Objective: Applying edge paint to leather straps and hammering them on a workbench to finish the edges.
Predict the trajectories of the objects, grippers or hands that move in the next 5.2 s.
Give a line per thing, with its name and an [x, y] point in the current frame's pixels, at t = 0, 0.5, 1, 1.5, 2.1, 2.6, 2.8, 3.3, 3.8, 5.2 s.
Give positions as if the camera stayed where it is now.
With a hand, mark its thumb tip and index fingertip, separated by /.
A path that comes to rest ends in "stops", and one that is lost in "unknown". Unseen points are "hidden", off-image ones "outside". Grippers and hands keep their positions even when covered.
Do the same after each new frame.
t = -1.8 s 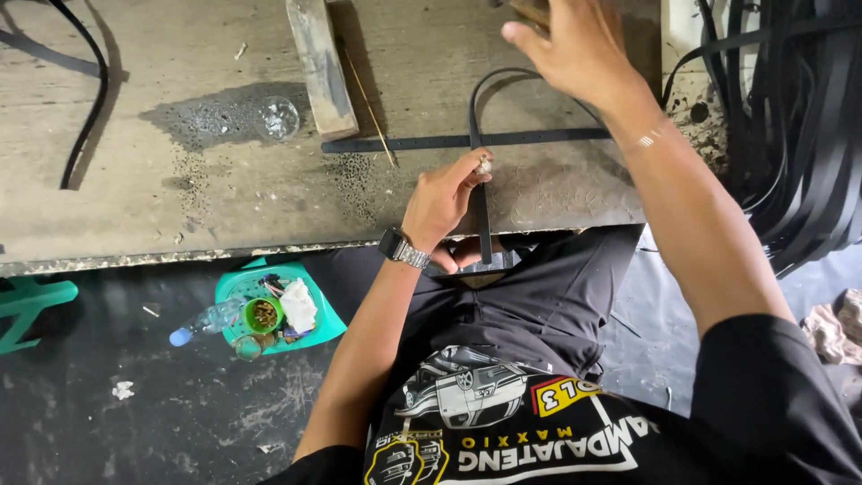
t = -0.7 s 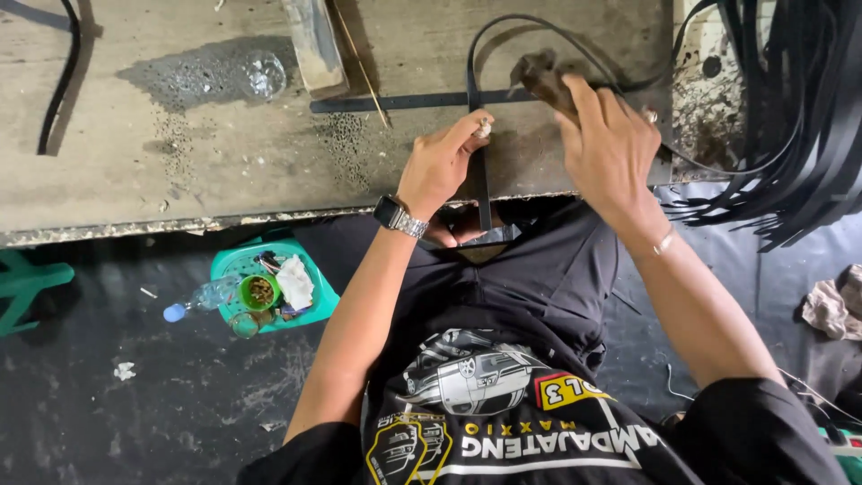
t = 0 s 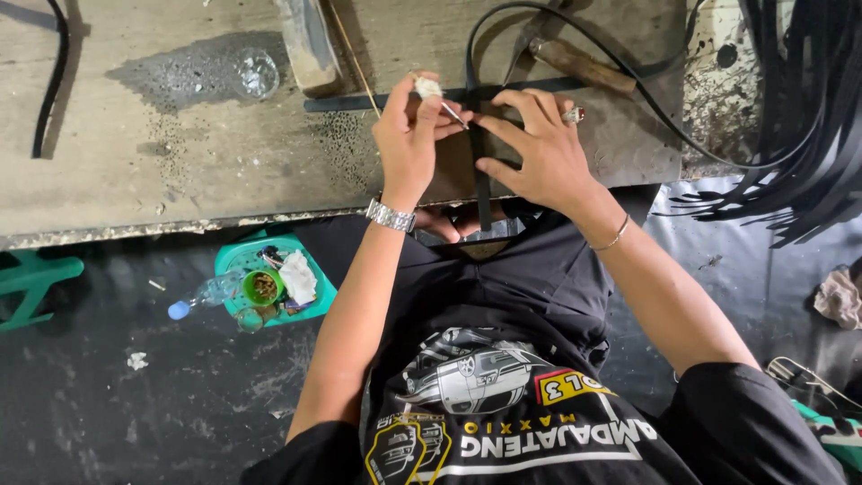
claw hammer with wooden handle: [566, 58] [566, 58] [566, 58] [566, 58] [561, 44] [523, 110] [584, 111] [545, 55] [556, 64] [553, 56]
metal punch with white wrapped top: [439, 100] [455, 111] [458, 109] [466, 112] [472, 118] [474, 123] [476, 123] [473, 119] [409, 101] [468, 125]
long black leather strap: [515, 4] [478, 27] [479, 28] [480, 24] [510, 11] [510, 11] [510, 11] [510, 11] outside outside
left hand: [442, 99]/[446, 84] [457, 112]/[457, 94] [462, 109]/[462, 92] [459, 119]/[473, 101] [464, 128]/[478, 107] [471, 127]/[479, 112] [473, 127]/[480, 116] [465, 128]/[480, 108] [410, 97]/[417, 85] [461, 132]/[474, 117]
right hand: [480, 166]/[485, 126] [478, 170]/[478, 118] [478, 171]/[478, 118] [480, 171]/[487, 122] [559, 61]/[586, 59] [529, 150]/[555, 133] [553, 159]/[571, 139] [551, 76]/[560, 48] [469, 154]/[469, 110] [553, 80]/[578, 51]

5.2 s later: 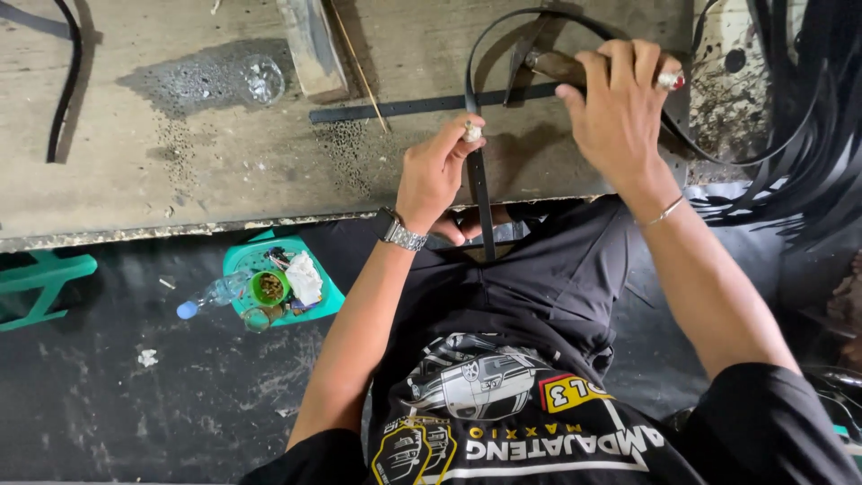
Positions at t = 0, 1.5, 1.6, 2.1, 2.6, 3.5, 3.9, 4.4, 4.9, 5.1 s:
claw hammer with wooden handle: [558, 66] [562, 66] [562, 66] [562, 66] [562, 66] [562, 66] [562, 66] [541, 86] [564, 131] [523, 136]
metal punch with white wrapped top: [473, 133] [476, 136] [476, 137] [423, 113] [449, 123] [457, 126] [467, 130] [469, 134] [474, 140] [475, 144]
long black leather strap: [525, 11] [525, 11] [525, 11] outside [509, 8] [503, 12] [493, 28] stops
left hand: [465, 140]/[478, 126] [470, 144]/[485, 130] [470, 142]/[482, 126] [418, 111]/[421, 98] [449, 124]/[452, 108] [457, 130]/[462, 112] [461, 139]/[470, 116] [462, 143]/[474, 121] stops
right hand: [558, 89]/[583, 59] [552, 110]/[528, 87] [504, 131]/[487, 111] [466, 166]/[474, 133] [466, 174]/[468, 122] [468, 175]/[472, 125] [554, 87]/[572, 61] [553, 106]/[587, 117] [559, 173]/[575, 159] [526, 171]/[558, 166]

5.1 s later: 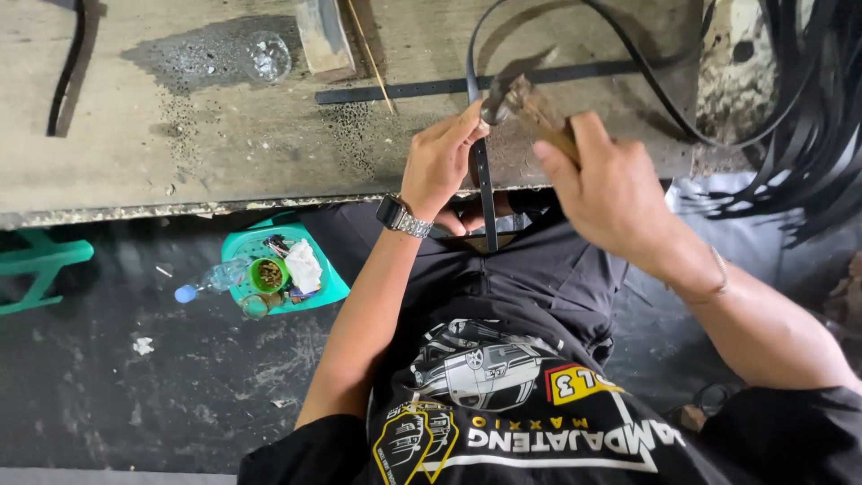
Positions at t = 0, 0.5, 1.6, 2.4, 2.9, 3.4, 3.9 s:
claw hammer with wooden handle: [536, 110] [559, 36] [576, 41] [576, 41] [569, 41] [545, 83] [515, 115]
metal punch with white wrapped top: [482, 127] [482, 119] [453, 104] [459, 107] [469, 111] [471, 115] [470, 122]
long black leather strap: [496, 4] [496, 4] outside outside stops
left hand: [476, 127]/[486, 101] [475, 126]/[489, 107] [450, 105]/[456, 89] [460, 108]/[463, 88] [469, 119]/[474, 95] stops
right hand: [535, 152]/[567, 148] [566, 69]/[559, 42] [468, 166]/[471, 115] [469, 166]/[474, 116] [569, 66]/[592, 37] [538, 121]/[561, 110] [531, 142]/[567, 135]

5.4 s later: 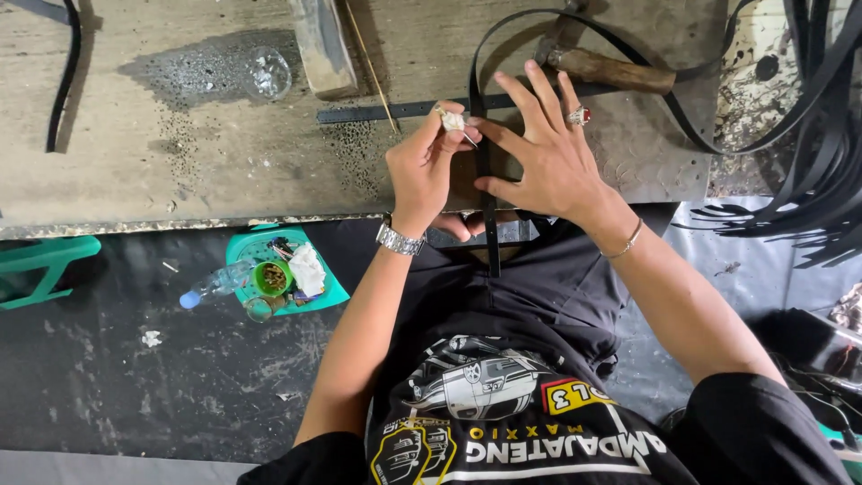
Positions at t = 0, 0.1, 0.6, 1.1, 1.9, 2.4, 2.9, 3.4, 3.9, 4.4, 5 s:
claw hammer with wooden handle: [595, 67] [595, 67] [595, 67] [595, 67] [534, 129] [556, 117] [598, 67] [598, 67] [598, 67] [598, 67] [584, 59]
metal punch with white wrapped top: [458, 127] [462, 127] [466, 127] [480, 135] [482, 140] [485, 140] [483, 138] [435, 122] [465, 132] [469, 133] [482, 137]
left hand: [458, 129]/[464, 112] [462, 128]/[469, 115] [466, 128]/[473, 114] [475, 140]/[485, 119] [479, 141]/[486, 121] [482, 143]/[490, 121] [480, 142]/[491, 122] [428, 120]/[434, 100] [466, 136]/[472, 120] [467, 133]/[474, 123] [474, 144]/[487, 128]
right hand: [480, 181]/[477, 128] [479, 183]/[479, 131] [478, 183]/[482, 135] [555, 105]/[569, 65] [535, 168]/[565, 148] [549, 151]/[572, 119] [507, 134]/[505, 109] [480, 178]/[483, 138] [482, 186]/[482, 126] [482, 185]/[487, 132] [570, 90]/[600, 51]

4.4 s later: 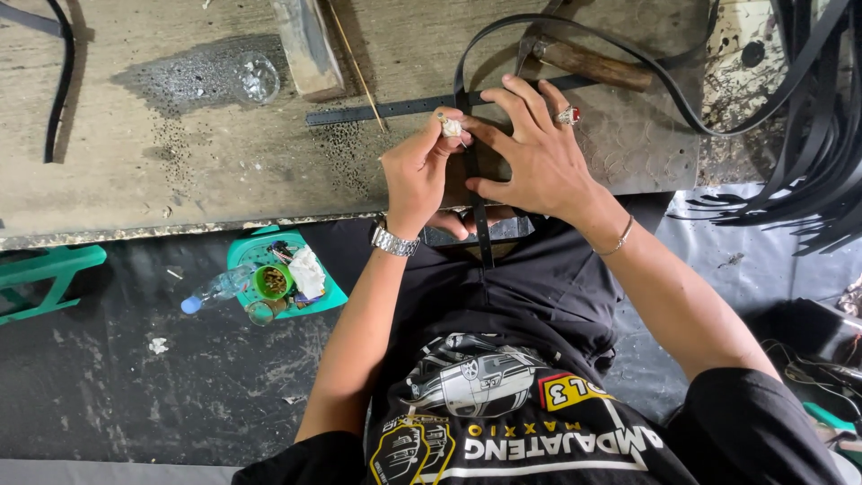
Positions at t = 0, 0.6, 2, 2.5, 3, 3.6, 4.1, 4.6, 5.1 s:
claw hammer with wooden handle: [576, 59] [566, 52] [545, 64] [564, 67] [564, 67] [564, 67] [553, 61] [523, 147] [517, 148]
metal punch with white wrapped top: [454, 131] [467, 134] [472, 141] [412, 121] [445, 130] [454, 131] [467, 139] [464, 144] [469, 146]
left hand: [452, 131]/[458, 120] [460, 142]/[471, 124] [467, 143]/[477, 127] [406, 121]/[414, 109] [446, 132]/[451, 114] [451, 132]/[457, 114] [462, 144]/[473, 125] stops
right hand: [470, 182]/[472, 129] [553, 84]/[581, 45] [555, 75]/[568, 50] [467, 173]/[464, 122] [472, 185]/[471, 132] [470, 184]/[474, 134] [556, 80]/[586, 61] [533, 180]/[549, 155] [533, 181]/[554, 160]

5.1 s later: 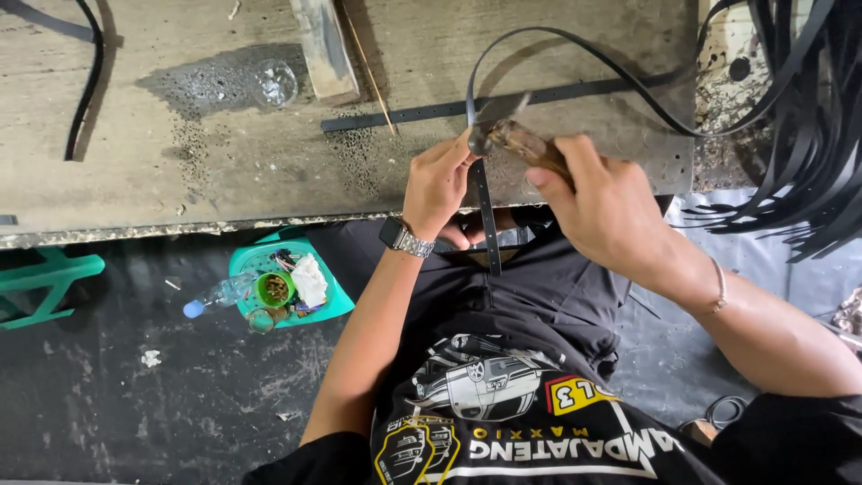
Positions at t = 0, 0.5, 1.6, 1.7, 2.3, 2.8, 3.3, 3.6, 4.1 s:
claw hammer with wooden handle: [525, 143] [533, 123] [581, 63] [581, 63] [581, 63] [581, 63] [581, 63] [581, 63] [563, 59]
metal punch with white wrapped top: [475, 150] [478, 147] [426, 123] [425, 123] [454, 128] [457, 129] [460, 129] [468, 131] [475, 137]
long black leather strap: [533, 28] [533, 28] [526, 33] [526, 35] [524, 42] [523, 42] [523, 42] [525, 34] [525, 34]
left hand: [472, 149]/[479, 129] [474, 149]/[485, 130] [412, 120]/[416, 99] [410, 121]/[414, 99] [455, 129]/[460, 120] [456, 129]/[460, 123] [461, 130]/[465, 117] [470, 139]/[475, 119] [473, 142]/[481, 122]
right hand: [540, 175]/[558, 157] [540, 151]/[565, 132] [474, 175]/[480, 143] [475, 178]/[477, 137] [475, 183]/[472, 133] [475, 182]/[474, 134] [474, 182]/[476, 136] [497, 158]/[491, 116] [566, 75]/[586, 50]

